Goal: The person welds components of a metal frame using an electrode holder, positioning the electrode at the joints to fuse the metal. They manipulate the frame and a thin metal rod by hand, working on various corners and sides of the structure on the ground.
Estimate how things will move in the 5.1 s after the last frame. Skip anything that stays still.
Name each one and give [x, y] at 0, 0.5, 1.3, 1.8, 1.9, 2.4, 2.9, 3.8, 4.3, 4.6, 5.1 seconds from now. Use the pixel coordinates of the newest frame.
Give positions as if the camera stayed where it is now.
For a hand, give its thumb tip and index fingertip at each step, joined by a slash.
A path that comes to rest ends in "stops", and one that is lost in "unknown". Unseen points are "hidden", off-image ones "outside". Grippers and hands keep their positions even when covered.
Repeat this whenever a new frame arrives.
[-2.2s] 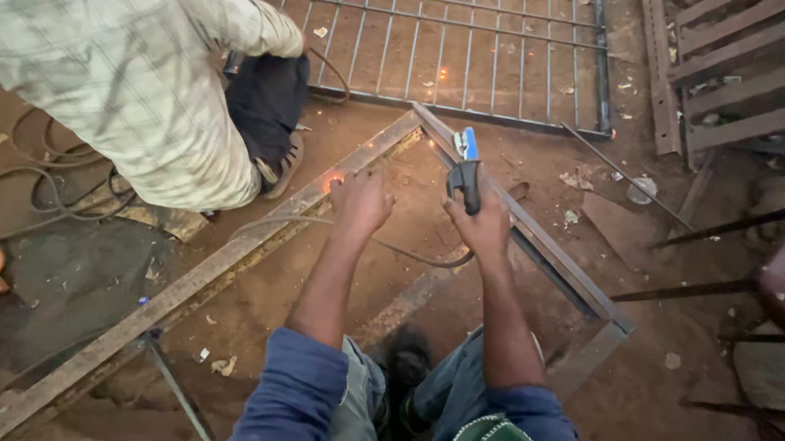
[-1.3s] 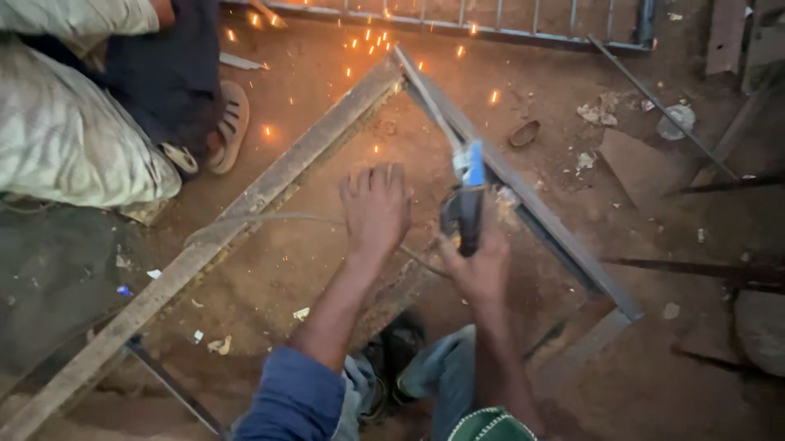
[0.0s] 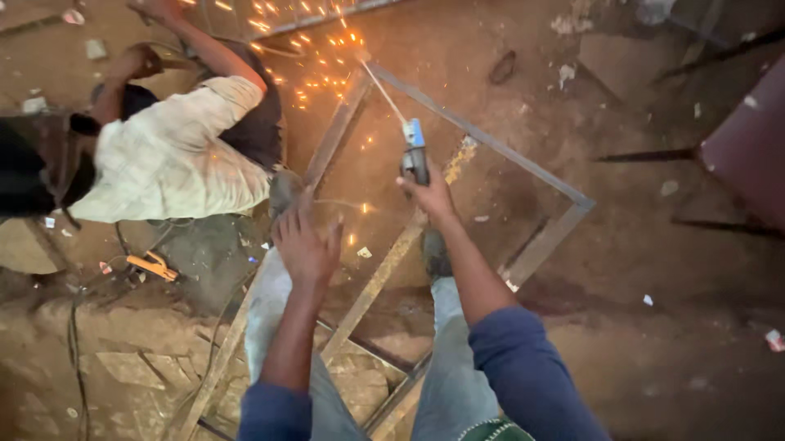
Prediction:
blue and black electrode holder: [415, 152] [389, 173] [375, 173] [375, 169] [376, 165] [405, 214] [407, 231] [410, 210] [408, 164] [399, 151] [388, 144]
thin welding electrode rod: [384, 93] [370, 89] [365, 94] [369, 94] [359, 92] [350, 99] [288, 136] [317, 167] [387, 93] [379, 93] [373, 92]
left hand: [339, 217]/[305, 186] [361, 163]/[334, 123] [365, 154]/[338, 111] [361, 153]/[333, 111] [360, 154]/[333, 112] [352, 161]/[355, 123] [371, 195]/[375, 191] [376, 189]/[388, 176] [353, 153]/[340, 117] [351, 150]/[333, 112] [351, 152]/[332, 115]
right hand: [402, 176]/[417, 153] [396, 202]/[398, 168] [375, 195]/[390, 167] [373, 193]/[389, 161] [374, 191]/[387, 161] [410, 228]/[411, 211] [400, 249]/[414, 230] [402, 232]/[414, 220] [385, 180]/[402, 170] [379, 169]/[398, 160] [369, 161]/[390, 152]

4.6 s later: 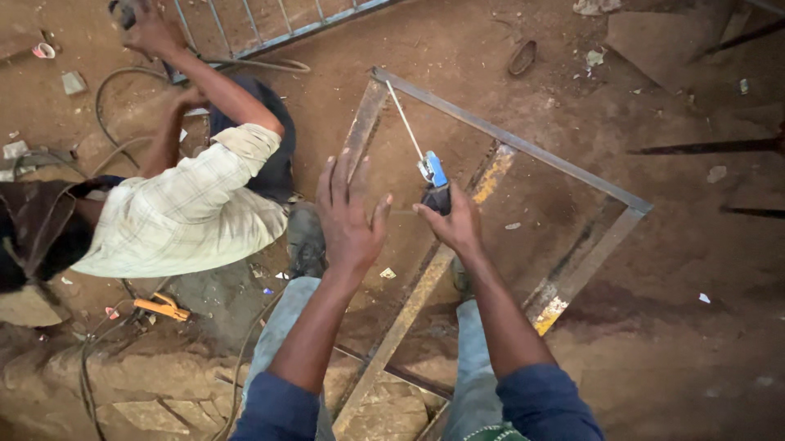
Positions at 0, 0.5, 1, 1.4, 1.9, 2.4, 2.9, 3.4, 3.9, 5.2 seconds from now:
blue and black electrode holder: [435, 184] [422, 178] [423, 170] [418, 161] [423, 158] [431, 160] [457, 167] [542, 152] [546, 155] [549, 151]
thin welding electrode rod: [405, 120] [400, 121] [400, 112] [392, 97] [394, 96] [403, 99] [427, 105] [502, 126] [562, 142] [606, 148]
left hand: [388, 199]/[364, 159] [388, 201]/[363, 162] [385, 201]/[357, 162] [388, 203]/[356, 163] [389, 205]/[358, 162] [393, 202]/[362, 161] [392, 205]/[363, 164] [382, 210]/[348, 171] [384, 216]/[352, 177] [347, 203]/[284, 179]
right hand: [415, 207]/[435, 194] [403, 201]/[425, 186] [404, 189]/[421, 174] [400, 181]/[417, 164] [404, 180]/[421, 162] [411, 178]/[428, 164] [431, 179]/[447, 175] [517, 156]/[536, 138] [529, 167]/[549, 162] [534, 166]/[549, 159]

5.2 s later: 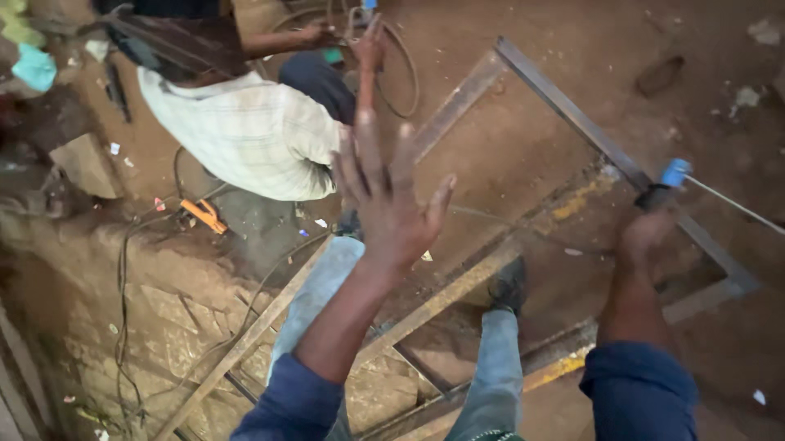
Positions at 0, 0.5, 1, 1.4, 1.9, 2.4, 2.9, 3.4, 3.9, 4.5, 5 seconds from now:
blue and black electrode holder: [662, 187] [655, 181] [660, 233] [648, 202] [654, 202] [649, 212] [638, 209] [534, 156] [514, 182] [497, 180] [498, 183]
thin welding electrode rod: [737, 206] [742, 205] [754, 235] [746, 228] [750, 222] [710, 192] [663, 156] [524, 100] [489, 116] [479, 106] [475, 122]
rectangular metal frame: [435, 304] [435, 304] [435, 304] [435, 304] [456, 274] [446, 285] [464, 277] [458, 281] [450, 285] stops
left hand: [450, 180]/[403, 135] [467, 231]/[470, 177] [475, 232]/[481, 181] [492, 255]/[501, 206] [478, 293]/[482, 249] [429, 266]/[426, 228] [450, 177]/[430, 143] [439, 239]/[428, 192] [427, 234]/[425, 191] [408, 236]/[413, 218] [412, 235]/[417, 207]
right hand: [638, 199]/[657, 196] [632, 203]/[657, 198] [631, 244]/[685, 241] [618, 229]/[662, 214] [629, 229]/[672, 210] [626, 230]/[663, 210] [606, 222]/[639, 206] [511, 184]/[555, 152] [498, 195]/[516, 164] [490, 194]/[498, 168] [489, 189]/[500, 167]

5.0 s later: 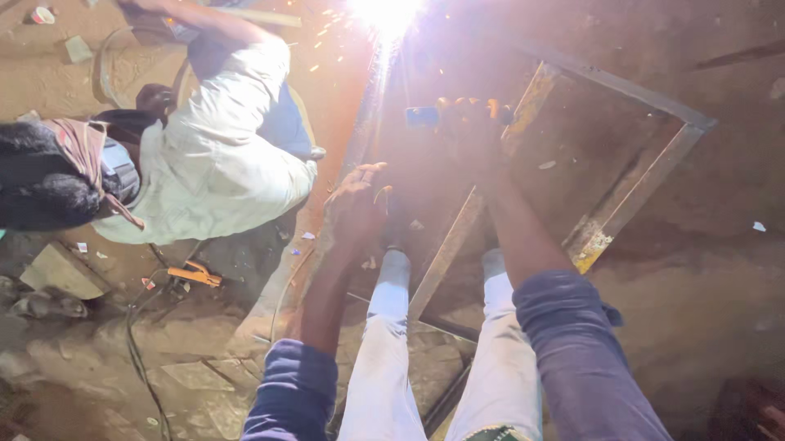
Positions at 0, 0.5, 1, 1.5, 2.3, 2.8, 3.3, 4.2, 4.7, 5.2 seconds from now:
blue and black electrode holder: [446, 116] [437, 116] [453, 117] [439, 130] [411, 128] [407, 128] [407, 128] [408, 126] [425, 117] [422, 111]
thin welding electrode rod: [402, 67] [406, 51] [402, 61] [396, 74] [389, 61] [388, 64] [386, 66] [389, 64] [405, 57] [406, 50]
rectangular metal frame: [449, 247] [458, 235] [461, 223] stops
left hand: [387, 193]/[380, 165] [376, 153]/[360, 116] [383, 161]/[367, 118] [373, 147]/[369, 115] [380, 158]/[369, 119] [377, 160]/[370, 140] [374, 159]/[367, 134] [375, 160]/[367, 138] [370, 152]/[366, 121] [378, 161]/[368, 120]
right hand: [441, 126]/[442, 100] [436, 136]/[446, 102] [456, 129]/[470, 102] [441, 134]/[455, 98] [412, 144]/[411, 104] [408, 149]/[407, 103] [406, 147]/[406, 104] [402, 142]/[408, 100] [411, 143]/[420, 102] [412, 137]/[424, 96]

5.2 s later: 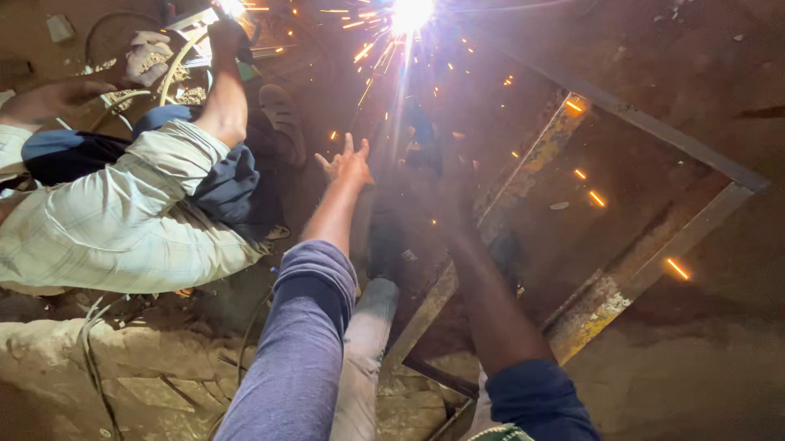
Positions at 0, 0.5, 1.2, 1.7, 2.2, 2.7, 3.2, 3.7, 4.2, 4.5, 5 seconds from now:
blue and black electrode holder: [422, 142] [418, 149] [422, 160] [424, 156] [424, 156] [424, 156] [423, 155] [419, 154] [445, 162] [447, 126] [447, 118]
thin welding electrode rod: [408, 67] hidden hidden hidden hidden hidden hidden hidden [438, 96] [438, 83] [438, 81]
right hand: [406, 172]/[425, 125] [405, 169]/[424, 124] [405, 172]/[425, 127] [404, 170]/[426, 126] [408, 175]/[431, 133] [404, 172]/[427, 131] [404, 172]/[427, 132] [401, 168]/[427, 128] [417, 177]/[448, 146] [422, 148]/[456, 113] [426, 140]/[460, 108]

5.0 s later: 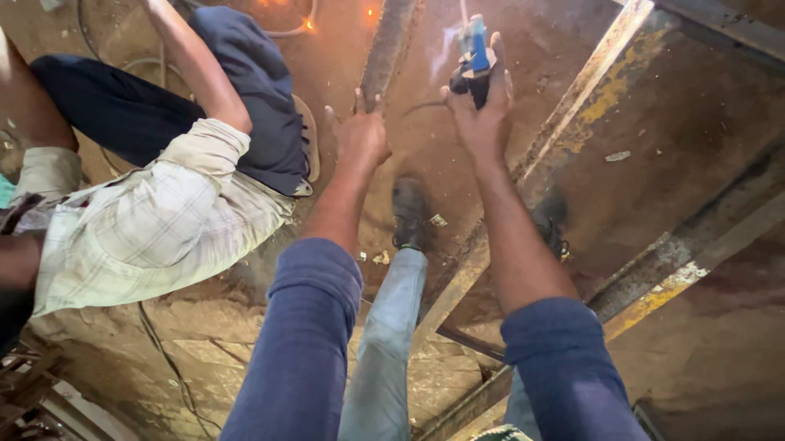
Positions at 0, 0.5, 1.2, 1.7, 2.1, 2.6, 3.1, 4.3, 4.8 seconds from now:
blue and black electrode holder: [476, 61] [513, 75] [530, 77] [509, 98] [516, 86] [525, 75] [521, 75] [539, 128] [540, 133]
thin welding electrode rod: [464, 11] [541, 7] [573, 11] [544, 27] [552, 21] hidden hidden hidden [601, 84]
rectangular metal frame: [488, 233] [487, 230] [491, 233] [487, 235] [488, 234] [484, 234] [487, 239] [479, 242] [480, 249]
left hand: [379, 146]/[377, 95] [382, 149]/[377, 99] [384, 139]/[379, 103] [384, 139]/[376, 100] [385, 140]/[374, 100] [381, 138]/[372, 98] [385, 140]/[373, 101] [392, 136]/[376, 96] [395, 136]/[377, 96]
right hand: [450, 93]/[493, 47] [489, 72]/[515, 53] [526, 65]/[534, 60] [523, 78]/[512, 76] [512, 78]/[519, 68] [516, 66]/[524, 56] [511, 68]/[522, 56] [508, 115]/[549, 121] [512, 119]/[540, 124]

